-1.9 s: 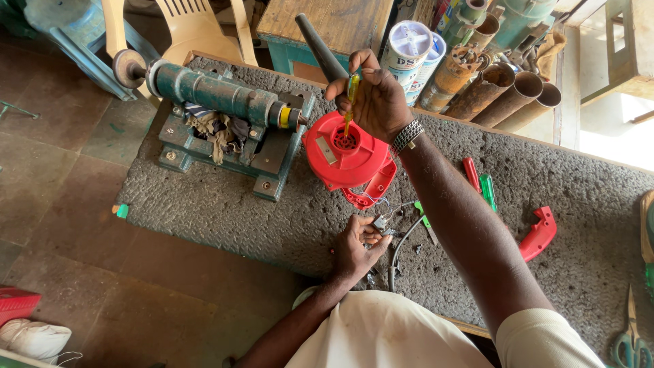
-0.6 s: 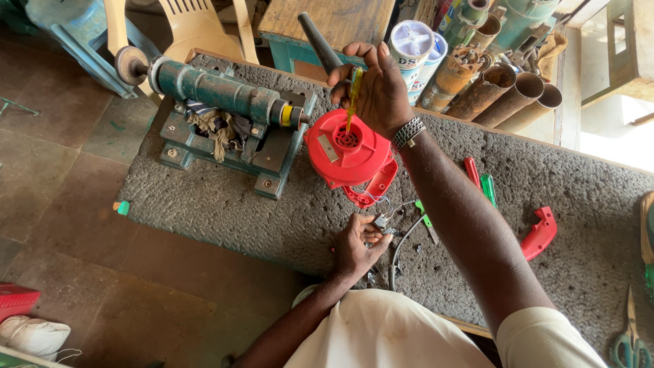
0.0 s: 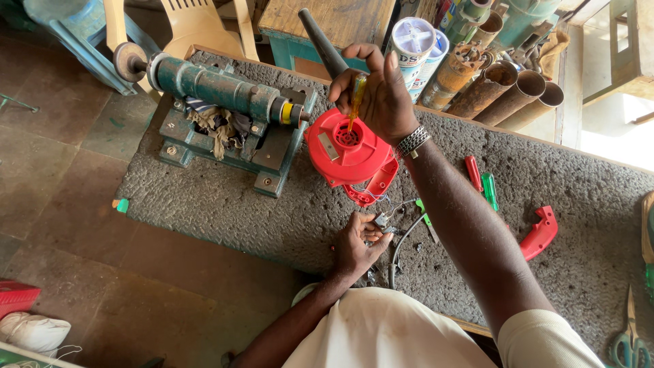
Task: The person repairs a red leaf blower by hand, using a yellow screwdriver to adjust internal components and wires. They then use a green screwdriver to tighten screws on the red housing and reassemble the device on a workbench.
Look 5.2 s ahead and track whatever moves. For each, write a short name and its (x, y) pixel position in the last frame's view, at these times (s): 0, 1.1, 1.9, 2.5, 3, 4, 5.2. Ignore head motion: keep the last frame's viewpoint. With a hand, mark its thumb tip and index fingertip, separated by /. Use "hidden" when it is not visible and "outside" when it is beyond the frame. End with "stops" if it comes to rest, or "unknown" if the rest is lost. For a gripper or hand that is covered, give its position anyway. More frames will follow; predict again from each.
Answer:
small yellow screwdriver: (356, 100) (360, 98) (361, 99) (360, 99) (386, 90) (451, 241) (444, 238)
right hand: (396, 53)/(347, 54) (392, 50)/(349, 58) (370, 63)/(352, 57) (369, 65)/(352, 60) (421, 53)/(389, 45) (467, 235)/(476, 227) (462, 231)/(468, 220)

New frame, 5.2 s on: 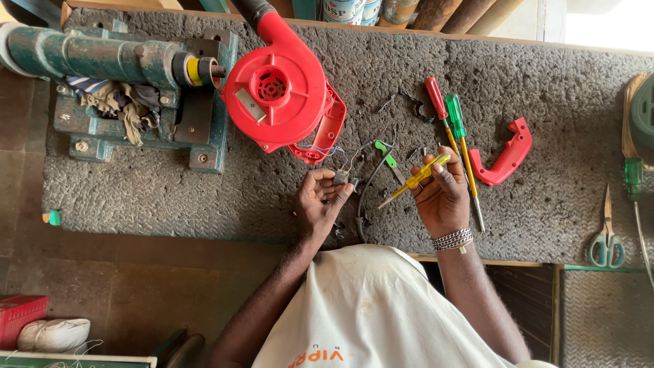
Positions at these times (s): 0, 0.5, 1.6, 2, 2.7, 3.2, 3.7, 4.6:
small yellow screwdriver: (417, 179) (413, 182) (410, 185) (410, 185) (380, 190) (379, 191) (383, 189) (378, 202)
right hand: (437, 169)/(443, 153) (432, 170)/(436, 152) (429, 173)/(433, 155) (430, 172)/(434, 155) (385, 198)/(407, 190) (383, 199)/(405, 191) (386, 195)/(409, 188) (386, 212)/(405, 209)

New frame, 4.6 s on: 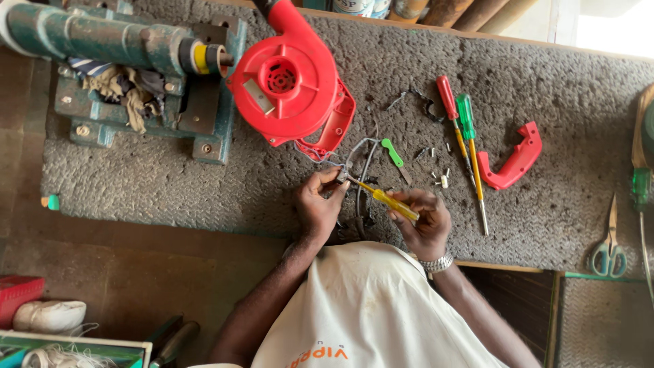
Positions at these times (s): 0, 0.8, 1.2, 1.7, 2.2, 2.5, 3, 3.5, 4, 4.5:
right hand: (392, 208)/(411, 206) (384, 213)/(394, 207) (386, 211)/(392, 207) (379, 208)/(386, 200) (377, 205)/(383, 205) (380, 200)/(385, 202) (378, 204)/(387, 198) (375, 208)/(382, 202) (376, 209)/(383, 203) (380, 214)/(380, 207)

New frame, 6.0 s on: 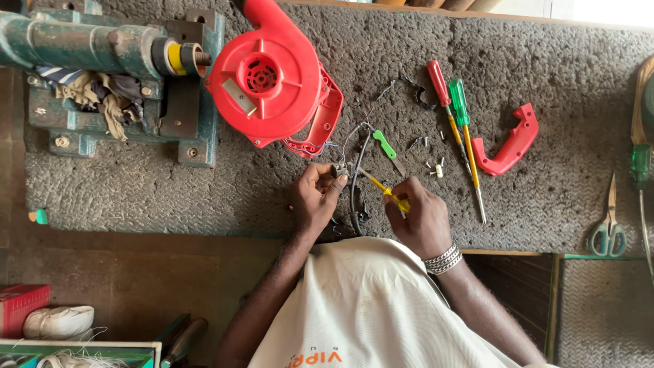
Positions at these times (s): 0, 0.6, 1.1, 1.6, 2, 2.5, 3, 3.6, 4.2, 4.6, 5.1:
small yellow screwdriver: (387, 191) (404, 180) (388, 156) (392, 155) (390, 155) (390, 159) (391, 161) (391, 161) (432, 163) (409, 169) (409, 169)
left hand: (343, 178)/(335, 172) (345, 177)/(337, 171) (346, 177)/(337, 173) (344, 176)/(336, 171) (344, 175)/(336, 169) (344, 175)/(335, 170) (344, 176)/(335, 171) (342, 176)/(334, 171) (338, 174)/(331, 164) (326, 179)/(316, 165) (340, 159)/(333, 151)
right hand: (389, 200)/(399, 195) (410, 185)/(415, 173) (396, 153)/(401, 143) (404, 149)/(407, 141) (401, 152)/(406, 143) (401, 154)/(407, 146) (401, 158)/(407, 150) (401, 158)/(408, 151) (420, 159)/(439, 137) (477, 196)/(521, 176) outside

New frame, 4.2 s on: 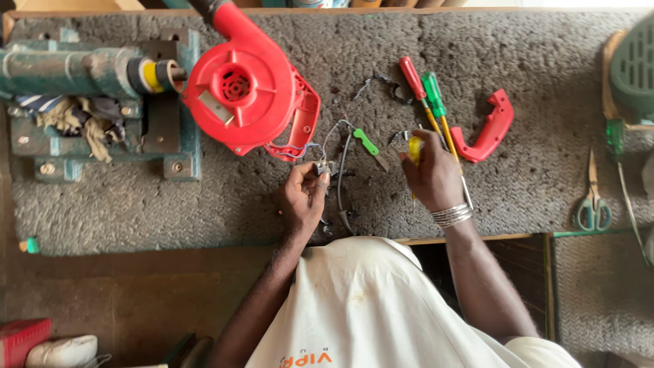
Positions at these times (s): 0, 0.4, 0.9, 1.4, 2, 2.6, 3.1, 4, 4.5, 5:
small yellow screwdriver: (415, 155) (388, 165) stops
small wired trigger switch: (325, 169) (318, 176) hidden hidden hidden (310, 164) stops
black power cord with plug: (340, 184) (340, 184) (340, 184) outside outside (565, 198) (416, 138) (399, 147) stops
left hand: (325, 175)/(318, 166) (314, 182)/(304, 169) (328, 162)/(321, 155) (314, 155)/(305, 146) (312, 164)/(301, 152) (274, 186)/(268, 188) (392, 197)/(404, 175) (368, 197)/(391, 180) (372, 214)/(377, 192) (375, 227)/(379, 201)
right hand: (403, 153)/(419, 130) (461, 184)/(500, 160) outside outside outside (625, 227)/(626, 185) (429, 153)/(438, 119) (411, 131)/(401, 112) (411, 152)/(388, 132) (407, 163)/(376, 138)

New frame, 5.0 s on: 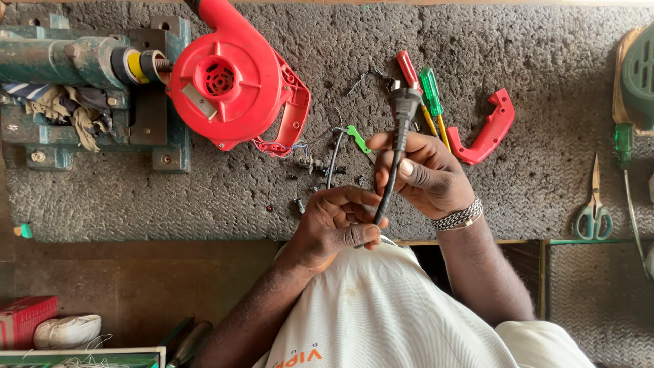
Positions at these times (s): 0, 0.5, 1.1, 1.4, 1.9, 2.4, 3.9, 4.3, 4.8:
small wired trigger switch: (310, 165) (310, 165) (310, 165) (310, 165) (308, 166) (284, 168) (288, 160) stops
black power cord with plug: (399, 148) (394, 146) (382, 133) (437, 132) (385, 134) (375, 138) stops
left hand: (372, 230)/(377, 204) (366, 216)/(371, 188) (360, 200)/(357, 186) (278, 178)/(272, 168) (319, 175)/(298, 153) (278, 168)/(274, 161) (308, 205)/(298, 183) (306, 201)/(295, 190) (304, 207)/(294, 196)
right hand: (406, 166)/(375, 139) (397, 154)/(368, 122) (390, 130)/(386, 91) (446, 112)/(445, 80) (381, 111)/(396, 81) (385, 118)/(395, 100) (416, 137)/(408, 124) (367, 191)/(367, 176) (428, 147)/(420, 141)

